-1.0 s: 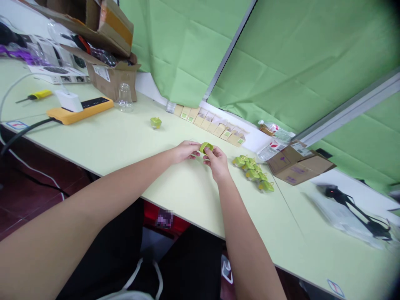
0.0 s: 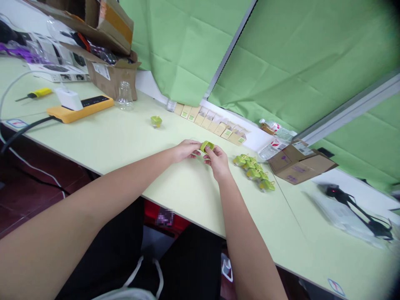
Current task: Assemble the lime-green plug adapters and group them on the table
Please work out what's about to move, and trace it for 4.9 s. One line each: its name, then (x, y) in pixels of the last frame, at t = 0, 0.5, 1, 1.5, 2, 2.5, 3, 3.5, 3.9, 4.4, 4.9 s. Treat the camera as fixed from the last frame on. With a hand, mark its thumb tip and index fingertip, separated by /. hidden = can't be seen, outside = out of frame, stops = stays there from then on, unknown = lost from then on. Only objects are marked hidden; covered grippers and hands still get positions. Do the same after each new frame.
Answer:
lime-green plug adapter: (206, 147) (206, 147) (206, 147) (207, 147) (206, 147) (199, 140) (200, 143) stops
white plug insert: hidden hidden hidden hidden hidden (212, 159) (211, 148) (206, 148) stops
left hand: (208, 147)/(206, 148) (208, 147)/(206, 148) (207, 147)/(205, 148) (207, 147)/(205, 148) (205, 146)/(204, 147) (197, 138)/(197, 142) (200, 139)/(198, 143) (199, 141)/(197, 144) stops
right hand: (205, 147)/(207, 149) (205, 147)/(206, 148) (206, 146)/(206, 148) (206, 147)/(206, 148) (205, 147)/(205, 147) (207, 160)/(207, 154) (212, 145)/(213, 143) (204, 148)/(207, 145) (202, 148)/(207, 145) (200, 151)/(205, 143) (200, 151)/(204, 145)

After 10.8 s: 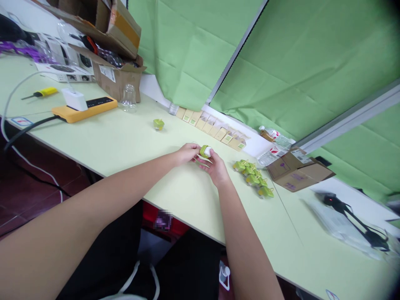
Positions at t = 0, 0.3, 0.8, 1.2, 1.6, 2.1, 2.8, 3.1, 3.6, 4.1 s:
lime-green plug adapter: (204, 152) (204, 151) (203, 149) (204, 150) (203, 150) (204, 156) (215, 159) (206, 154) (204, 156) (201, 157)
white plug insert: (208, 151) (207, 151) (207, 148) (208, 149) (207, 149) (206, 159) hidden hidden hidden hidden
small clear plastic cup: hidden hidden hidden hidden hidden hidden (193, 151) (202, 161) stops
left hand: (205, 151)/(203, 153) (204, 151)/(203, 153) (205, 150)/(203, 151) (203, 148)/(203, 150) (204, 149)/(203, 150) (204, 150)/(203, 154) (197, 157)/(198, 151) (203, 170)/(203, 154) (203, 169)/(200, 158) (205, 165)/(205, 158)
right hand: (210, 150)/(204, 151) (210, 150)/(204, 151) (210, 151)/(207, 150) (213, 149)/(208, 151) (215, 149)/(210, 149) (206, 152)/(207, 150) (217, 152)/(219, 155) (211, 151)/(210, 151) (209, 152)/(208, 153) (203, 155)/(203, 157)

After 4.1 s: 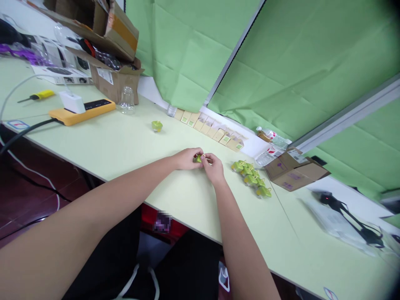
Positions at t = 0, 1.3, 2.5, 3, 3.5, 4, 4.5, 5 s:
lime-green plug adapter: (199, 158) (162, 130) stops
lime-green plug adapter: (236, 167) (232, 165) (212, 160) (209, 162) stops
left hand: (203, 166)/(203, 159) (196, 159)/(199, 154) (199, 150)/(195, 143) (200, 149)/(188, 150) (201, 150)/(189, 149) (203, 153)/(191, 151) (206, 161)/(196, 158) (208, 167)/(199, 163)
right hand: (201, 156)/(201, 158) (235, 165)/(232, 161) (216, 153)/(216, 157) (212, 152)/(213, 157) (211, 152)/(212, 157) unknown

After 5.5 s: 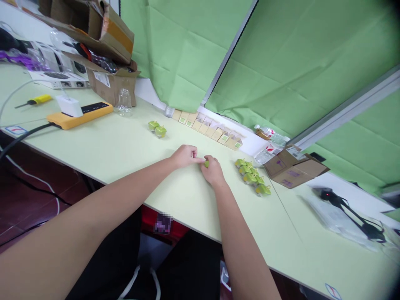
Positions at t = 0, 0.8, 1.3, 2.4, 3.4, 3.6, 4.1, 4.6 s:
left hand: (205, 159)/(194, 158) (191, 129)/(209, 144) (195, 130)/(206, 144) (207, 149)/(204, 156) (198, 152)/(200, 148) (199, 152)/(200, 147) (199, 150)/(202, 147) (200, 154)/(202, 147)
right hand: (201, 162)/(204, 157) (211, 155)/(211, 150) (188, 157)/(185, 154) (201, 157)/(203, 156) (194, 167)/(196, 159) (198, 162)/(198, 159) (199, 158)/(203, 162) (205, 154)/(205, 153)

